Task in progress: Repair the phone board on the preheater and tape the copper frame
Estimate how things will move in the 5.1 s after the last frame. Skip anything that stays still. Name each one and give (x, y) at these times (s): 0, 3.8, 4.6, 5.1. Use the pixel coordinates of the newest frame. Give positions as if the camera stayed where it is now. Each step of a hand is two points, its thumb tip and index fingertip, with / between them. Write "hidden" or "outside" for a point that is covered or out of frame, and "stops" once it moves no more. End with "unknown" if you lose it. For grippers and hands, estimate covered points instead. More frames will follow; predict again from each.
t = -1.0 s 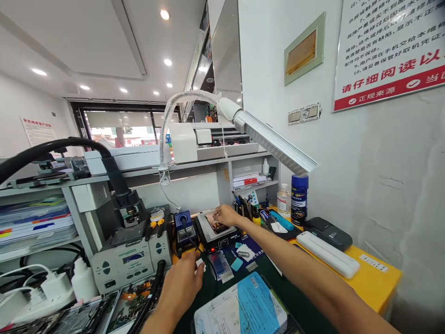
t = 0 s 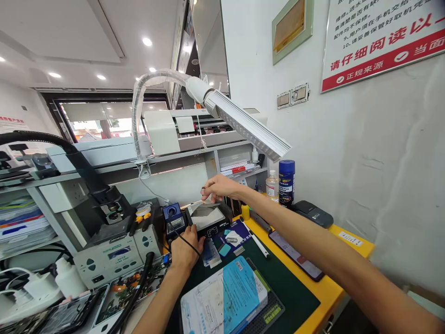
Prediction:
copper-backed phone screen panel: (204, 203) (218, 289) (226, 290) (216, 283)
right hand: (202, 195)/(204, 195) (230, 279)/(230, 276) (239, 272)/(236, 274) (226, 260)/(223, 259)

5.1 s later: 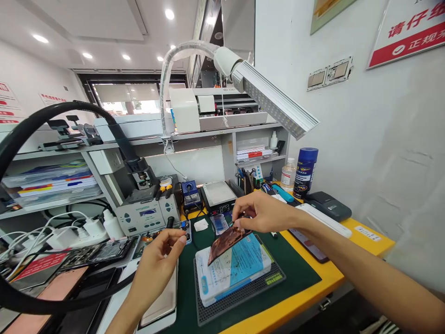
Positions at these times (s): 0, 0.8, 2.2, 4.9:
copper-backed phone screen panel: (228, 241) (229, 252) (228, 257) (229, 257)
left hand: (186, 237)/(184, 236) (179, 238)/(178, 238) (197, 253)/(206, 236) unknown
right hand: (239, 225)/(236, 225) (240, 236)/(239, 237) (251, 248)/(246, 250) (250, 205)/(250, 209)

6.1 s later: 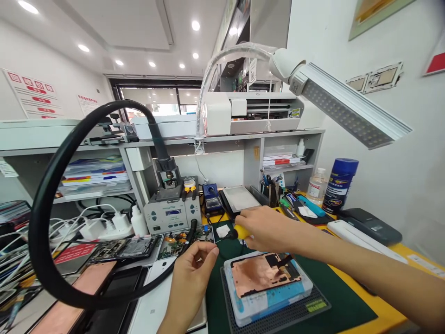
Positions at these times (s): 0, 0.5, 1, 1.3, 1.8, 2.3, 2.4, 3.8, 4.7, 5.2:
small yellow bottle with black cap: (240, 232) (239, 233) (236, 230) (235, 229) (256, 215) (281, 206) (285, 202) (288, 206) stops
left hand: (219, 248)/(217, 252) (217, 249)/(216, 254) (216, 249)/(215, 256) (217, 248)/(216, 256) (218, 232)/(216, 239) (234, 233)/(225, 245) (234, 235)/(225, 248) (236, 247)/(230, 256) (211, 246)/(205, 253) (233, 250)/(237, 255)
right hand: (251, 235)/(245, 230) (250, 232)/(244, 230) (244, 231)/(240, 228) (245, 231)/(240, 227) (258, 226)/(258, 222) (278, 213)/(278, 210) (281, 208)/(286, 209) (283, 211)/(289, 209) stops

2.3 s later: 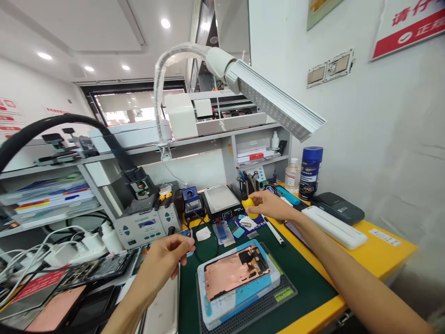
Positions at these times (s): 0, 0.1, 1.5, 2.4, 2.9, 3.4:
small yellow bottle with black cap: (248, 203) (255, 198) (264, 200) (264, 200) (263, 200) (242, 209)
left hand: (197, 238)/(192, 251) (200, 240)/(193, 253) (199, 252)/(196, 261) (167, 257)/(163, 265) (196, 255)/(201, 260) (192, 259)/(200, 259)
right hand: (247, 210)/(249, 207) (253, 204)/(259, 203) (261, 205)/(266, 202) (259, 205)/(267, 204) (260, 203)/(267, 203) (240, 215)/(235, 205)

